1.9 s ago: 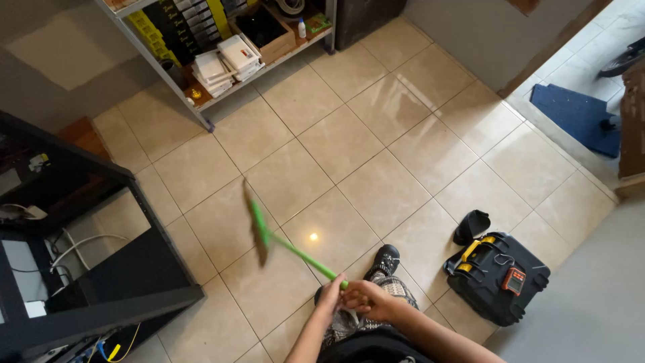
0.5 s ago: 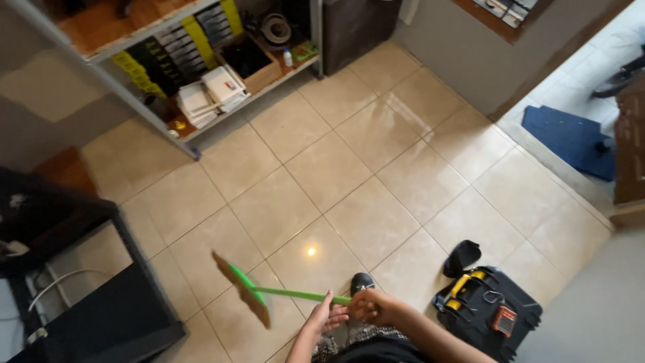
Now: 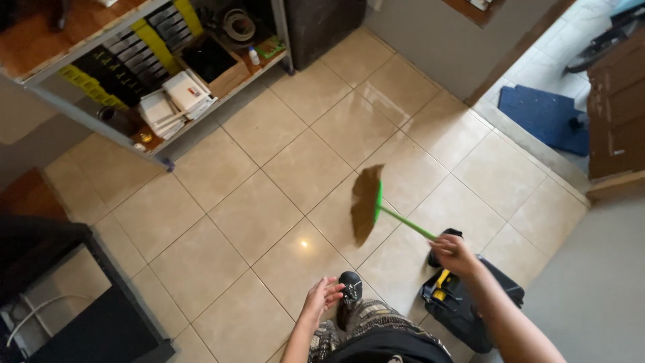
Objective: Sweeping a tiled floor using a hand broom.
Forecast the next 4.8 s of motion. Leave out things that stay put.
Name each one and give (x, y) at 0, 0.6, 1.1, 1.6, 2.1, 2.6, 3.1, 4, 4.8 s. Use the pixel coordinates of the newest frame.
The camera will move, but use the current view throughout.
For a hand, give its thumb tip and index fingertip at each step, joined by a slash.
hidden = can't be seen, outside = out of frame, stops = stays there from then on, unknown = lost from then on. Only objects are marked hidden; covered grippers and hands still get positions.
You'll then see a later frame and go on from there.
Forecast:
green-handled broom with brown bristles: (389, 212) (328, 207) (410, 163) (338, 145) (242, 186) (338, 138) (203, 158) (302, 120) (230, 148)
left hand: (325, 278)/(336, 279) (359, 242)/(371, 250) (335, 213)/(348, 218) (309, 210)/(321, 215) (281, 203)/(294, 212) (264, 190)/(278, 197) (253, 188)/(271, 198) (236, 180)/(253, 186) (240, 165)/(253, 171)
right hand: (440, 235)/(428, 237) (397, 241)/(394, 244) (451, 190)/(451, 191) (357, 205)/(361, 205) (313, 200)/(315, 202) (332, 188)/(332, 192) (271, 194)/(271, 191) (280, 174)/(279, 180) (299, 152)/(293, 153)

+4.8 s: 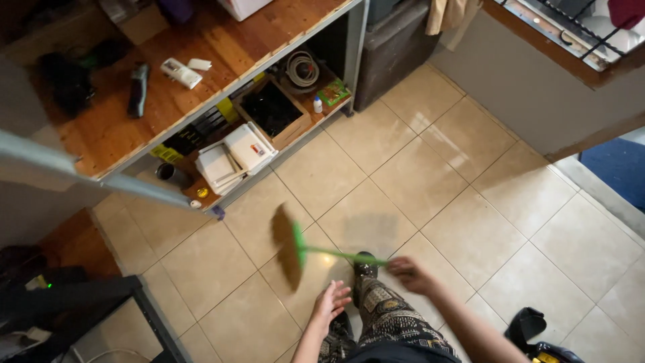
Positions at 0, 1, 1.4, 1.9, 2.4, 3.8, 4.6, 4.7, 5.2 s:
green-handled broom with brown bristles: (317, 251) (305, 200) (272, 184) (348, 125) (339, 128) (376, 140) (405, 183) (432, 172) (407, 160)
left hand: (333, 283)/(343, 283) (333, 232)/(351, 234) (294, 219)/(307, 224) (293, 207)/(304, 213) (317, 197)/(328, 207) (325, 207)/(334, 217) (351, 210)/(359, 220) (356, 213)/(363, 223) (393, 209)/(398, 229)
right hand: (395, 267)/(387, 266) (356, 242)/(361, 244) (321, 202)/(315, 203) (388, 169)/(383, 168) (338, 205)/(342, 210) (349, 204)/(348, 208) (443, 229)/(437, 230) (423, 224)/(419, 228) (405, 223)/(408, 221)

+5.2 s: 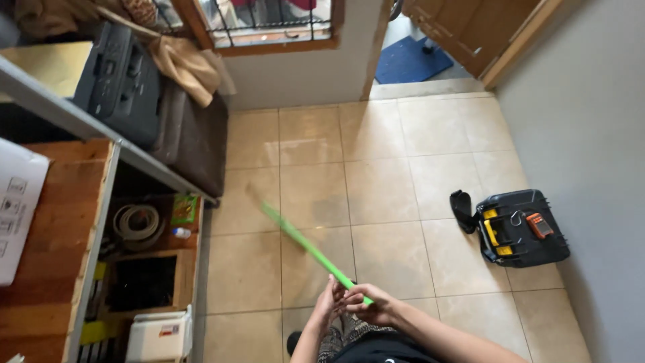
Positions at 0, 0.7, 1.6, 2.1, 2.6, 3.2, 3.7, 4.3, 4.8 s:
green-handled broom with brown bristles: (303, 242) (385, 208) (283, 212) (349, 143) (227, 168) (281, 151) (252, 188) (269, 159) (358, 180)
left hand: (330, 276)/(348, 283) (349, 281)/(364, 283) (307, 229)/(320, 237) (292, 205)/(305, 212) (285, 200)/(292, 209) (288, 204)/(285, 211) (290, 213)/(295, 220) (309, 208)/(310, 216) (326, 201)/(333, 208)
right hand: (347, 294)/(347, 289) (402, 245)/(403, 243) (337, 219)/(347, 219) (330, 194)/(334, 192) (272, 191)/(272, 196) (270, 226)/(270, 229) (280, 210)/(284, 213) (299, 222)/(306, 226) (418, 202)/(425, 203)

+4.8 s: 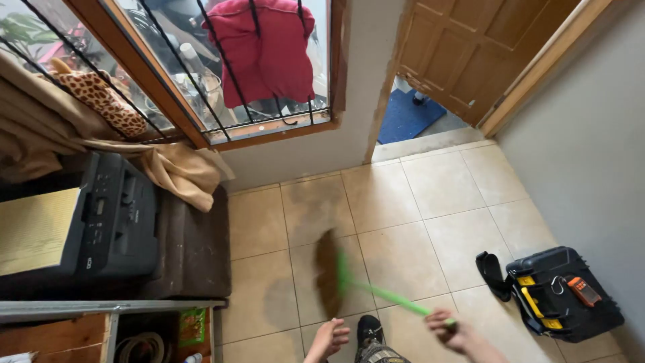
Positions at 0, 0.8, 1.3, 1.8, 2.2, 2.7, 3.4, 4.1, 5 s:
green-handled broom with brown bristles: (367, 288) (342, 273) (418, 233) (325, 218) (268, 224) (358, 177) (245, 198) (344, 169) (384, 213)
left hand: (336, 317)/(344, 319) (389, 292)/(403, 308) (375, 283)/(387, 293) (330, 263)/(342, 275) (302, 244)/(313, 256) (298, 220)/(306, 233) (273, 216)/(295, 231) (274, 215)/(291, 229) (328, 235)/(334, 249)
right hand: (437, 310)/(445, 312) (408, 309)/(419, 310) (463, 265)/(474, 267) (340, 281)/(331, 276) (319, 241)/(326, 242) (362, 219)/(369, 220) (277, 205)/(282, 209) (334, 205)/(336, 207) (403, 246)/(406, 250)

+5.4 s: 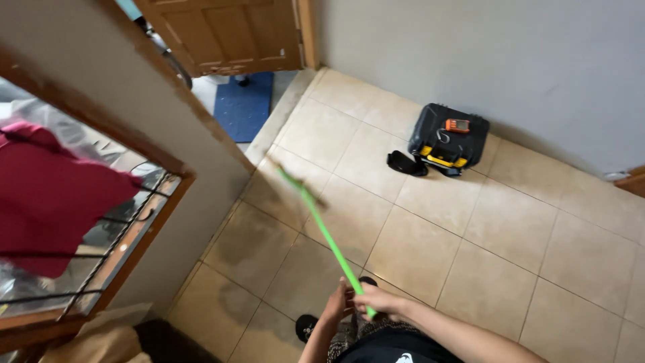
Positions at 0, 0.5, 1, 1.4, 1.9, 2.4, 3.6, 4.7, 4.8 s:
green-handled broom with brown bristles: (316, 216) (367, 238) (405, 201) (525, 251) (424, 256) (383, 183) (395, 192) (301, 195) (278, 213)
left hand: (341, 279)/(357, 288) (377, 266)/(390, 275) (401, 265)/(410, 273) (417, 265)/(425, 273) (367, 252)/(372, 258) (401, 235)/(405, 254) (387, 243)/(378, 251) (358, 231)/(364, 237) (342, 235)/(348, 240)
right hand: (354, 301)/(346, 289) (410, 247)/(421, 247) (460, 265)/(465, 268) (502, 313)/(510, 321) (387, 275)/(388, 279) (401, 258)/(401, 259) (364, 245)/(365, 250) (356, 241)/(369, 242) (344, 247)/(355, 244)

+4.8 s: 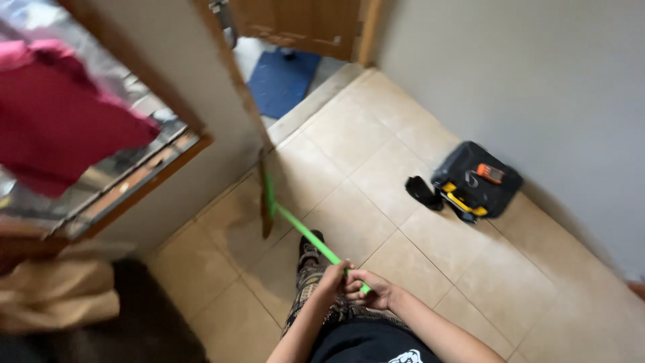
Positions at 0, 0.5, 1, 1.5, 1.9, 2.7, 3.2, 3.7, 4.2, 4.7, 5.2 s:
green-handled broom with brown bristles: (291, 220) (288, 244) (308, 194) (289, 241) (330, 162) (337, 215) (328, 183) (332, 329) (336, 238) (316, 261) (345, 245)
left hand: (347, 260)/(352, 266) (323, 257)/(331, 256) (322, 224)/(329, 222) (329, 226)/(335, 225) (344, 204)/(347, 201) (351, 206)/(354, 203) (347, 264)/(350, 255) (364, 289)/(377, 279) (365, 304)/(373, 292) (363, 292)/(376, 281) (365, 233)/(378, 228)
right hand: (347, 279)/(358, 281) (347, 242)/(354, 242) (350, 246)/(356, 244) (345, 213)/(352, 209) (378, 152)/(386, 148) (374, 169)/(379, 162) (366, 230)/(372, 232) (388, 286)/(389, 286) (376, 215)/(381, 214) (390, 285)/(390, 280) (382, 195)/(384, 195)

